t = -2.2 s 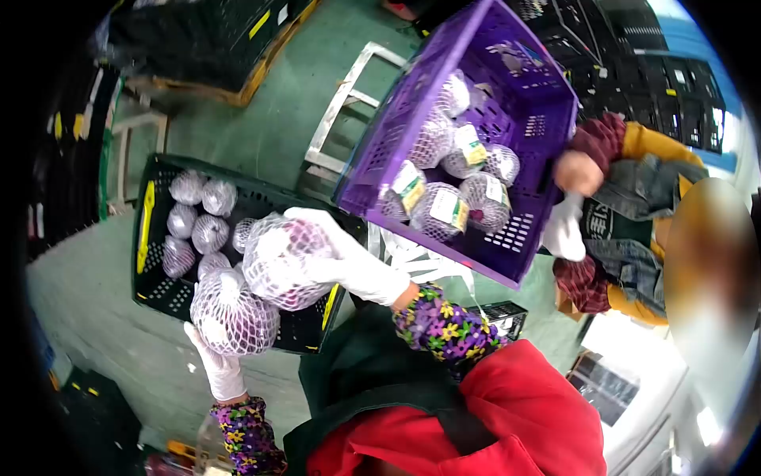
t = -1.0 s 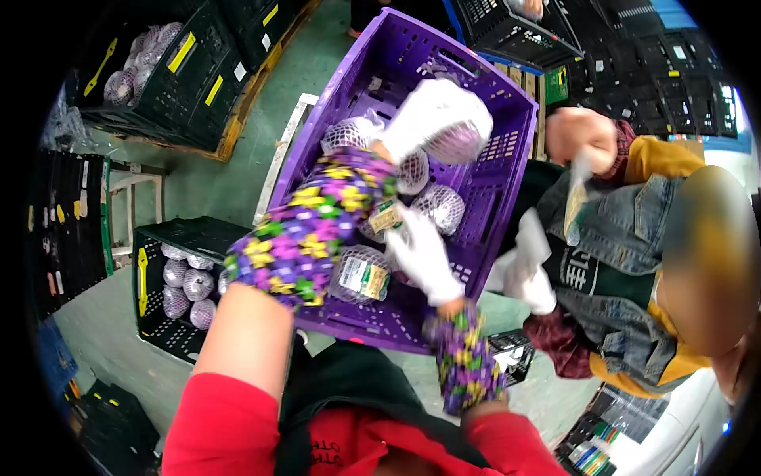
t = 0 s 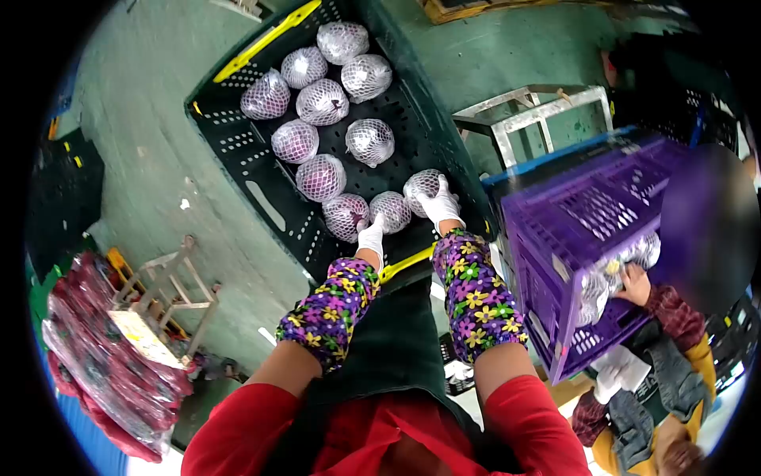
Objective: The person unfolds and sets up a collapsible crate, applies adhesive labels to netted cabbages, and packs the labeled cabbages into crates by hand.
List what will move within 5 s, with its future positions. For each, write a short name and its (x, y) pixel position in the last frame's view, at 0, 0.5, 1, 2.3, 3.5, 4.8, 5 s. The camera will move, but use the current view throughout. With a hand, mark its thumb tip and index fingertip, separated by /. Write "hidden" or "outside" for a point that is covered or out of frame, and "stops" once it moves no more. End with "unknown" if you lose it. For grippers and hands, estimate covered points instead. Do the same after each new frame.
netted red cabbage: (424, 192) (425, 192) (422, 202) (692, 182) (680, 165) stops
netted red cabbage: (389, 212) (391, 209) (383, 229) (704, 277) (665, 245) (660, 242) (659, 242)
netted red cabbage: (346, 217) (346, 217) (346, 217) hidden hidden (377, 198) (395, 194)
left hand: (382, 212)/(376, 223) (368, 208)/(378, 210) (369, 212)/(386, 207) (743, 278)/(723, 249) (665, 304)/(676, 285) (370, 176)/(382, 186) (390, 197)/(385, 177)
right hand: (416, 194)/(446, 174) (417, 177)/(429, 169) (414, 187)/(412, 170) (716, 234)/(712, 220) (669, 254)/(675, 260) (372, 183)/(390, 178) (421, 217)/(440, 176)

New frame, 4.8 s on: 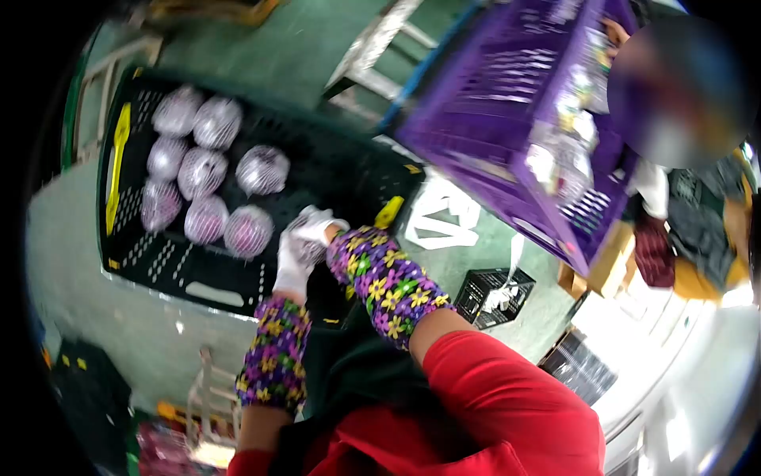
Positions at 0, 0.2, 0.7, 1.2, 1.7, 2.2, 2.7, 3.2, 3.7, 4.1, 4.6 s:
purple plastic crate: (535, 125) (535, 125) (535, 125) (535, 125) (535, 125) (535, 125) (535, 125) (535, 125) (535, 125) (557, 87) (548, 69)
netted red cabbage: (600, 43) (600, 43) (600, 43) (600, 43) (600, 43) (582, 37) (570, 34) stops
netted red cabbage: (309, 237) (300, 254) (665, 358) (668, 237) (666, 224) (703, 96) (628, 65) stops
left hand: (282, 229)/(301, 226) (269, 277)/(264, 250) (680, 445)/(700, 411) (730, 243)/(731, 221) (685, 94)/(683, 80) (627, 75)/(635, 61) (638, 27)/(643, 11) (678, 69)/(674, 50) (692, 145)/(690, 119) unknown
right hand: (288, 234)/(303, 213) (307, 274)/(307, 209) (714, 343)/(694, 284) (704, 252)/(688, 226) (700, 245)/(689, 217) (734, 148)/(732, 127) (679, 151)/(682, 140) (627, 249)/(632, 223) (634, 261)/(633, 257) (643, 267)/(641, 259) (649, 244)/(645, 240)

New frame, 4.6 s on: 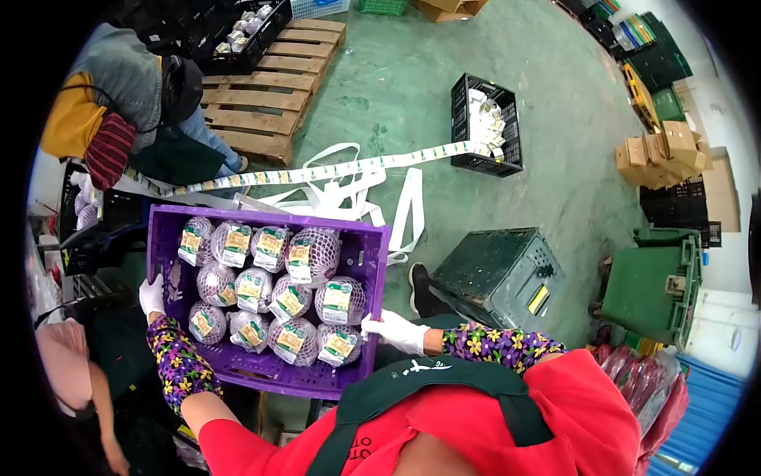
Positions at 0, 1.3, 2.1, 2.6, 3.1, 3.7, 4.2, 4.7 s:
purple plastic crate: (268, 297) (537, 115) outside outside outside (272, 29) (274, 26) (268, 30)
left hand: (158, 273)/(160, 280) (512, 25)/(490, 35) outside outside outside (231, 35)/(234, 41) (231, 33)/(234, 39) (226, 37)/(227, 44)
right hand: (363, 326)/(362, 326) (625, 160)/(627, 164) (528, 5)/(526, 8) outside outside outside stops

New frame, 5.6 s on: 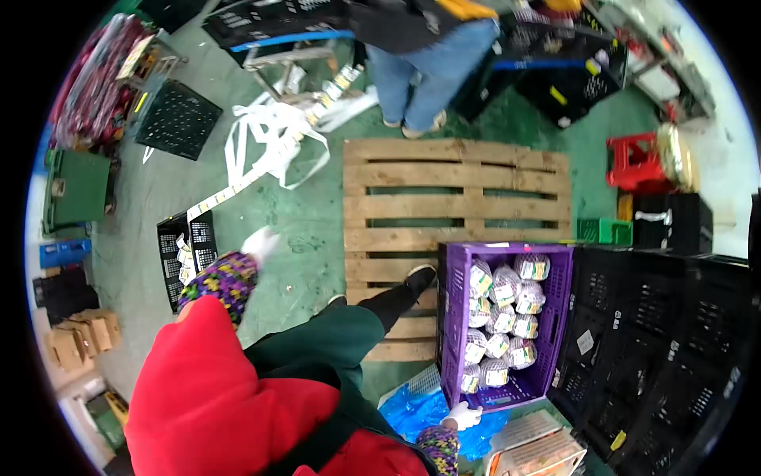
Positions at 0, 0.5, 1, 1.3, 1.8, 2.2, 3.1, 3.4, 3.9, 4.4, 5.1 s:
left hand: (280, 237)/(272, 235) (177, 299)/(181, 300) (147, 275)/(150, 276) (141, 234)/(143, 233) (123, 191)/(125, 194) (141, 122)/(143, 123) (155, 81)/(158, 83) (160, 65)/(162, 67) (181, 26)/(182, 28) outside outside
right hand: (467, 406)/(481, 408) (400, 401)/(402, 402) (225, 240)/(229, 238) (201, 199)/(205, 199) (196, 147)/(201, 147) (219, 150)/(223, 154) (177, 23)/(181, 21) (192, 3)/(194, 3) (199, 9)/(200, 9) (243, 6)/(245, 10) (205, 28)/(205, 31)

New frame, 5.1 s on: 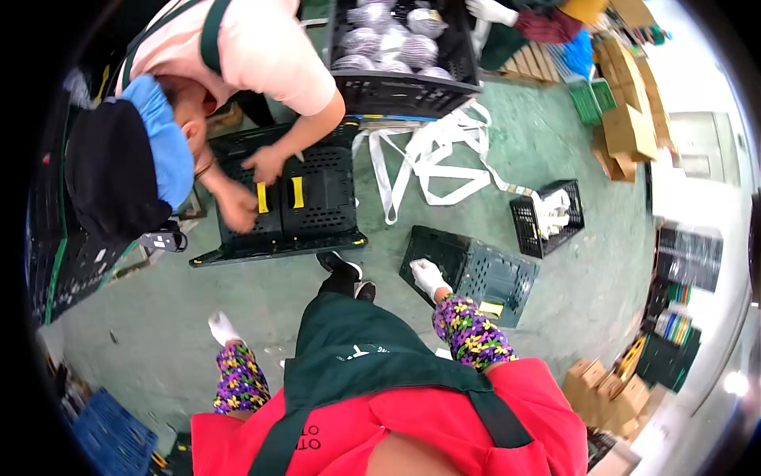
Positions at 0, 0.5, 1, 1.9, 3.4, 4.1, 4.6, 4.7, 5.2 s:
left hand: (220, 312)/(215, 312) (227, 370)/(224, 370) (225, 379)/(224, 379) (196, 370)/(198, 371) (248, 285)/(251, 286) (296, 183)/(296, 186) (300, 172)/(289, 191) (295, 175)/(286, 191) (269, 148)/(267, 150)
right hand: (410, 264)/(410, 266) (432, 321)/(430, 321) (368, 316)/(367, 315) (277, 276)/(279, 276) (369, 204)/(367, 204) (340, 164)/(344, 158) (304, 136)/(333, 115) (306, 134)/(335, 115) (429, 134)/(423, 130)

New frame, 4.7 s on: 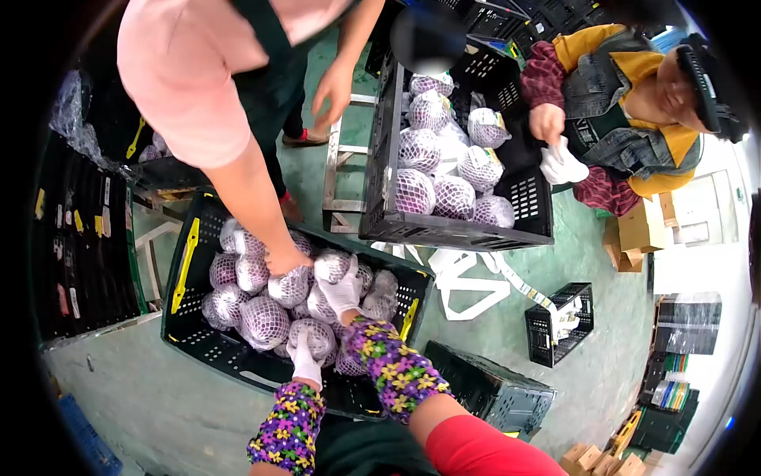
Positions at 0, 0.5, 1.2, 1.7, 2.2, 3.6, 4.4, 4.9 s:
black crate of labeled cabbages: outside outside outside outside outside outside (472, 7) (500, 1)
left hand: (305, 327)/(292, 335) (276, 323)/(272, 315) (673, 243)/(666, 242) (682, 236)/(677, 237) (613, 149)/(609, 152) (567, 56)/(565, 59) (521, 15)/(521, 17) (531, 11)/(535, 13)
right hand: (321, 277)/(359, 254) (501, 353)/(490, 336) (627, 329)/(623, 330) (610, 370)/(604, 369) (645, 273)/(640, 276) (585, 41)/(583, 43) outside outside

